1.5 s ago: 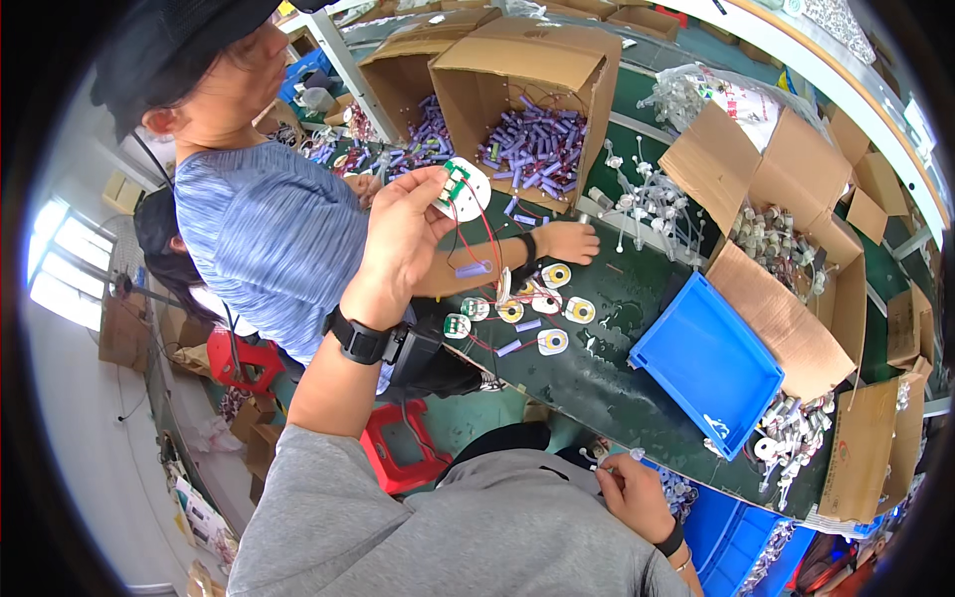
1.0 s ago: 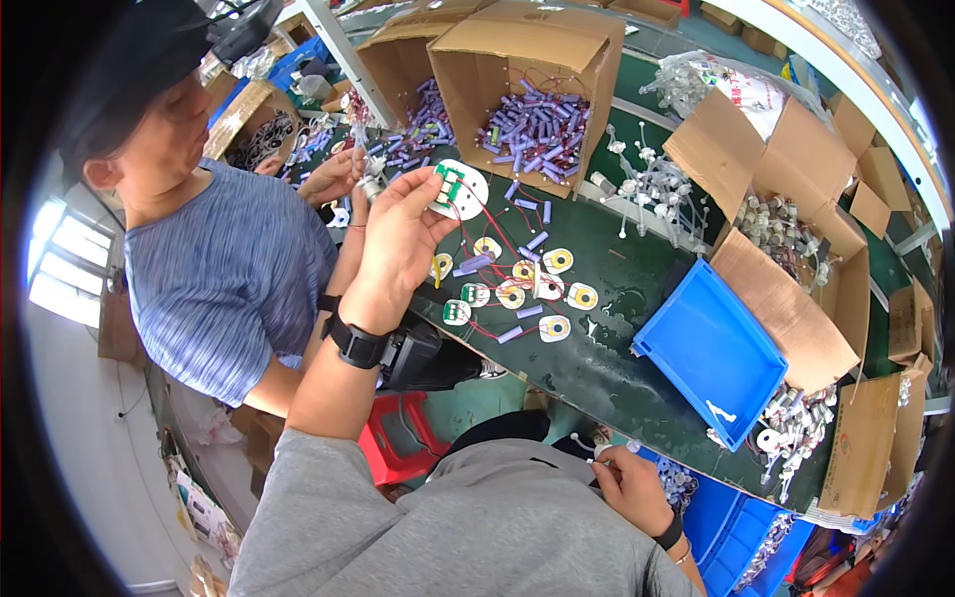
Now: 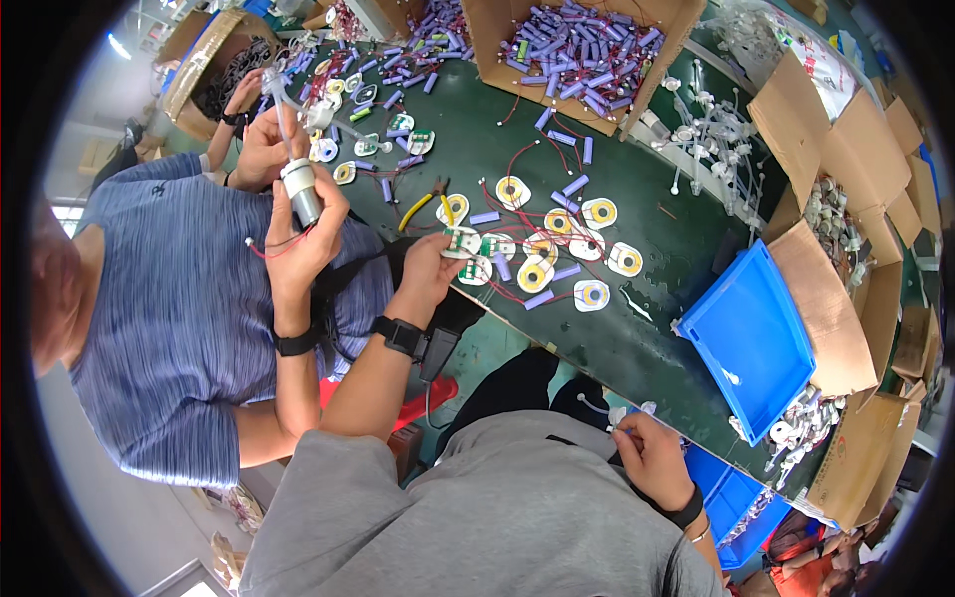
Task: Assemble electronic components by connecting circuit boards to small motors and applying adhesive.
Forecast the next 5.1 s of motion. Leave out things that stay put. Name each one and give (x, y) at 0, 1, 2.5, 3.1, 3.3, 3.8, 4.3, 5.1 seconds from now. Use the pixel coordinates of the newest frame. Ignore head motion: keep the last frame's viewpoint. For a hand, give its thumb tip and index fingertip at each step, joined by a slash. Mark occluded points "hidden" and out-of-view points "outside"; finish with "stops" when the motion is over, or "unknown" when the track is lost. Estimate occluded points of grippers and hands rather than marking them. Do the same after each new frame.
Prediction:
black-faced white plate with green circuit board: hidden (368, 94) (368, 94) (368, 94) (368, 94) (368, 94) (370, 96) (321, 107)
small pump motor with clear tubes: (633, 428) (638, 406) (615, 342) (604, 317) (597, 312) (592, 298) (603, 306) (580, 296)
left hand: (446, 233)/(452, 230) (428, 242)/(428, 241) (358, 152)/(359, 156) (339, 157)/(338, 160) (336, 160)/(334, 163) (368, 102)/(355, 102) (376, 98)/(371, 102) (307, 114)/(317, 115)
right hand: (618, 437)/(624, 432) (631, 423)/(639, 420) (625, 350)/(627, 342) (609, 325)/(615, 320) (603, 320)/(609, 314) (594, 309)/(600, 303) (607, 314)/(616, 311) (580, 307)/(587, 304)

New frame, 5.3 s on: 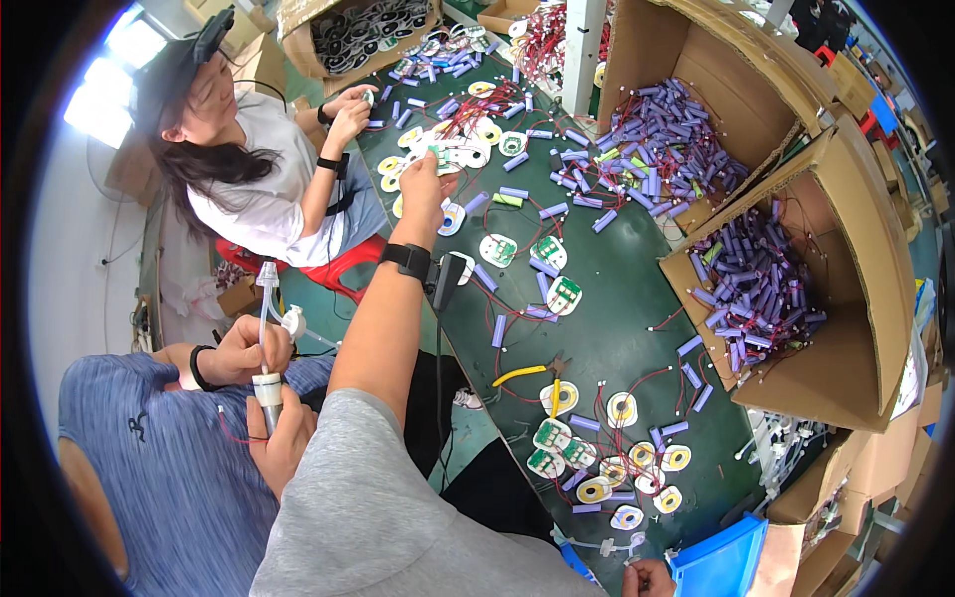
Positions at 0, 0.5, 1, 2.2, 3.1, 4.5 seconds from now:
black-faced white plate with green circuit board: (445, 155) (434, 159) (434, 135) (605, 489) (559, 445) (354, 386)
small pump motor with clear tubes: (631, 560) (626, 565) (618, 579) outside outside outside
left hand: (430, 153)/(440, 156) (416, 148)/(430, 153) (416, 122)/(432, 128) (584, 487)/(611, 483) (545, 415)/(542, 419) (512, 424)/(496, 410)
right hand: (629, 571)/(636, 567) (623, 575)/(628, 571) (618, 588)/(623, 584) outside outside outside

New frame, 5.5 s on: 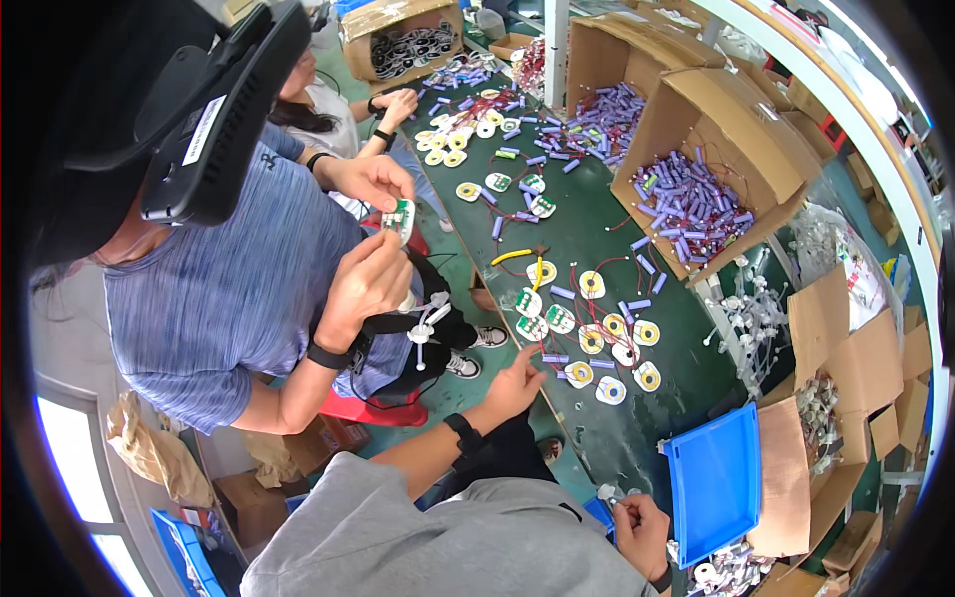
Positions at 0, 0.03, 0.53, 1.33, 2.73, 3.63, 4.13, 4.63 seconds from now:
white plate with green circuit board and wired battery: (531, 184) (531, 184) (531, 184) (536, 191) (545, 142) (599, 175) (626, 441) (593, 514)
small pump motor with clear tubes: (624, 503) (625, 503) (649, 490) (641, 442) (623, 434) (674, 441) (682, 521) (631, 520)
left hand: (543, 379)/(538, 350) (541, 376)/(536, 348) (560, 238)/(557, 230) (532, 184)/(538, 181) (546, 153)/(538, 142) (595, 155)/(594, 152) (628, 426)/(630, 415) (609, 495)/(624, 480)
right hand: (618, 507)/(624, 507) (618, 507)/(624, 507) (649, 500)/(653, 496) (642, 449)/(647, 446) (620, 441)/(627, 442) (676, 454)/(680, 454) (689, 523)/(694, 514) (640, 518)/(643, 514)

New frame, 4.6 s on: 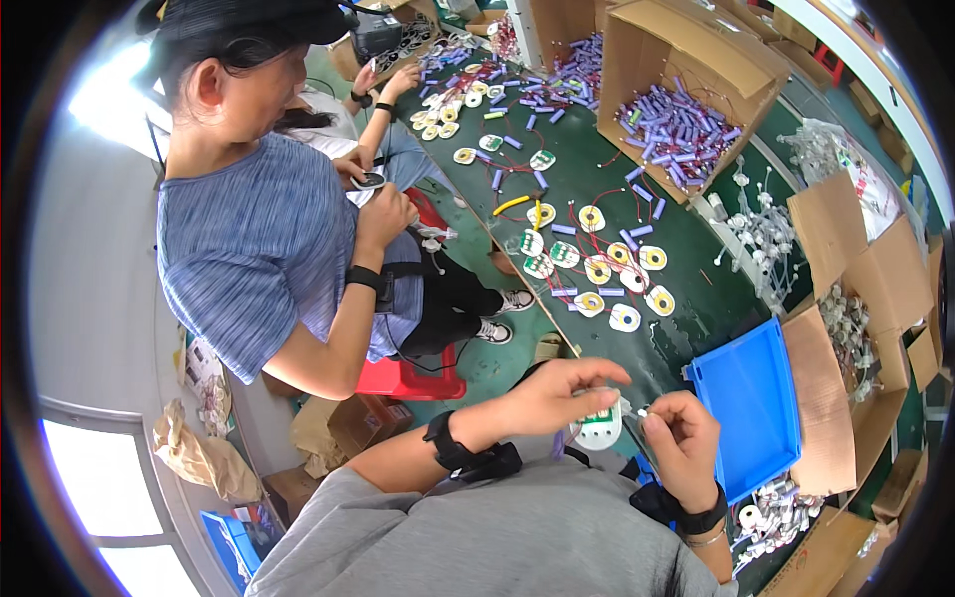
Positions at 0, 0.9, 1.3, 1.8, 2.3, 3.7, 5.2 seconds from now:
white plate with green circuit board and wired battery: (597, 421) (557, 427) (495, 379) (461, 344) (454, 340) (575, 353) (592, 423)
small pump motor with clear tubes: (637, 424) (603, 379) (539, 352) (493, 323) (491, 323) (545, 292) (565, 353)
left hand: (610, 397)/(626, 382) (592, 412)/(595, 414) (525, 356)/(534, 359) (493, 330)/(495, 342) (484, 326)/(487, 335) (555, 291)/(579, 297) (587, 389)/(595, 369)
right hand: (646, 420)/(649, 416) (612, 374)/(616, 362) (594, 264)/(598, 267) (579, 226)/(584, 223) (671, 188)/(665, 188) (600, 381)/(604, 371) (615, 429)/(619, 428)

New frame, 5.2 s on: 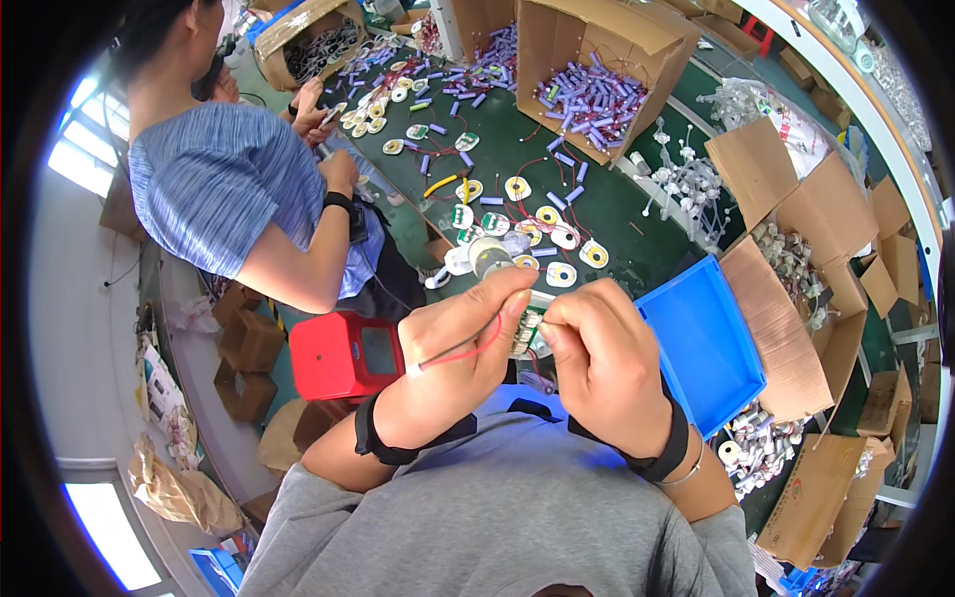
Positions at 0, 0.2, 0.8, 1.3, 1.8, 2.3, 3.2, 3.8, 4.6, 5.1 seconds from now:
white plate with green circuit board and wired battery: (530, 325) (532, 328) (537, 317) (540, 311) (551, 266) (564, 281) (573, 304) (535, 218) (424, 192) (384, 266)
small pump motor with clear tubes: (491, 260) (498, 253) (542, 257) (582, 262) (592, 333) hidden hidden (573, 274) (508, 256) (573, 379)
white and yellow LED ring with wires: hidden hidden hidden hidden hidden hidden hidden hidden (552, 286) (527, 298)
left hand: (518, 293)/(522, 269) (526, 290)/(532, 268) (540, 273)/(545, 257) (539, 267)/(539, 256) (531, 255)/(543, 242) (551, 287)/(553, 252) (562, 316)/(560, 270) (513, 211)/(512, 180) (378, 181)/(393, 151) (345, 251)/(357, 223)
right hand: (555, 332)/(556, 323) (559, 321)/(562, 318) (559, 310)/(561, 281) (635, 220)/(623, 214) (589, 292)/(587, 288) (589, 304)/(593, 290) (589, 336)/(592, 311) (632, 298)/(630, 294) (514, 323)/(530, 294) (632, 569)/(683, 531)

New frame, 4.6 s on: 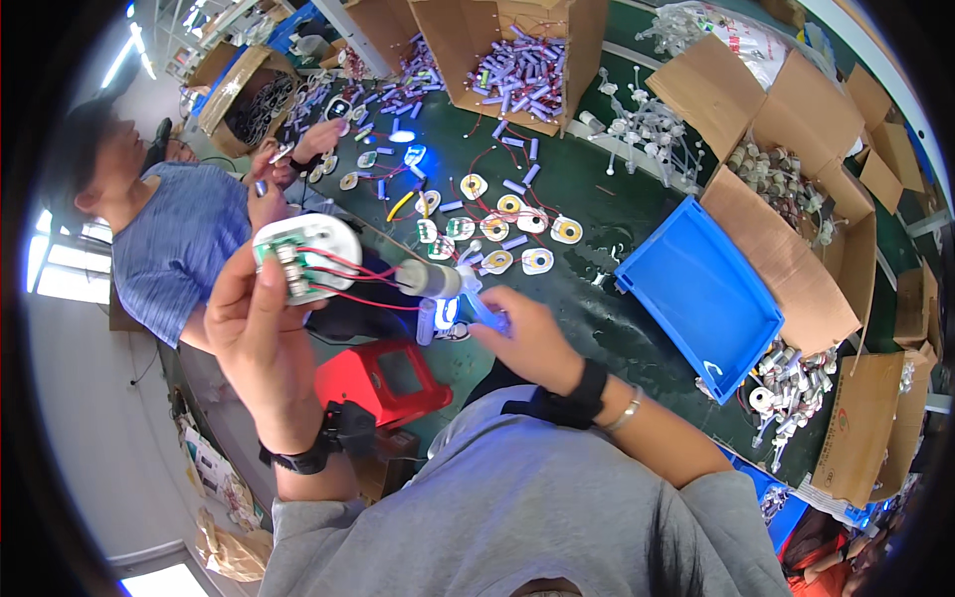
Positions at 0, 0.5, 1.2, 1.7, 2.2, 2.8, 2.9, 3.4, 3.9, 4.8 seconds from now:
white plate with green circuit board and wired battery: (307, 258) (309, 329) (586, 337) (616, 324) (613, 323) (614, 333) (614, 335) (607, 341) (613, 339) (617, 343)
small pump motor with clear tubes: (428, 279) (462, 417) (675, 317) (664, 308) (658, 311) (658, 322) (656, 323) (656, 328) (661, 329) (677, 326)
white and yellow LED ring with wires: (446, 312) (449, 319) (606, 354) (653, 339) (661, 343) (655, 324) (657, 340) (652, 335) (655, 351) (655, 362)
left hand: (261, 268)/(270, 231) (269, 329)/(277, 298) (581, 310)/(592, 318) (611, 298)/(619, 305) (612, 301)/(612, 315) (609, 314)/(606, 324) (610, 318)/(605, 328) (607, 328)/(600, 338) (611, 322)/(607, 334) (616, 327)/(613, 337)
right hand: (473, 334)/(482, 300) outside/(592, 581) (769, 264)/(752, 235) (738, 263)/(722, 260) (738, 269)/(719, 260) (724, 276)/(711, 272) (723, 276)/(709, 271) (721, 277)/(709, 271) (728, 281)/(715, 274) (755, 287)/(745, 276)

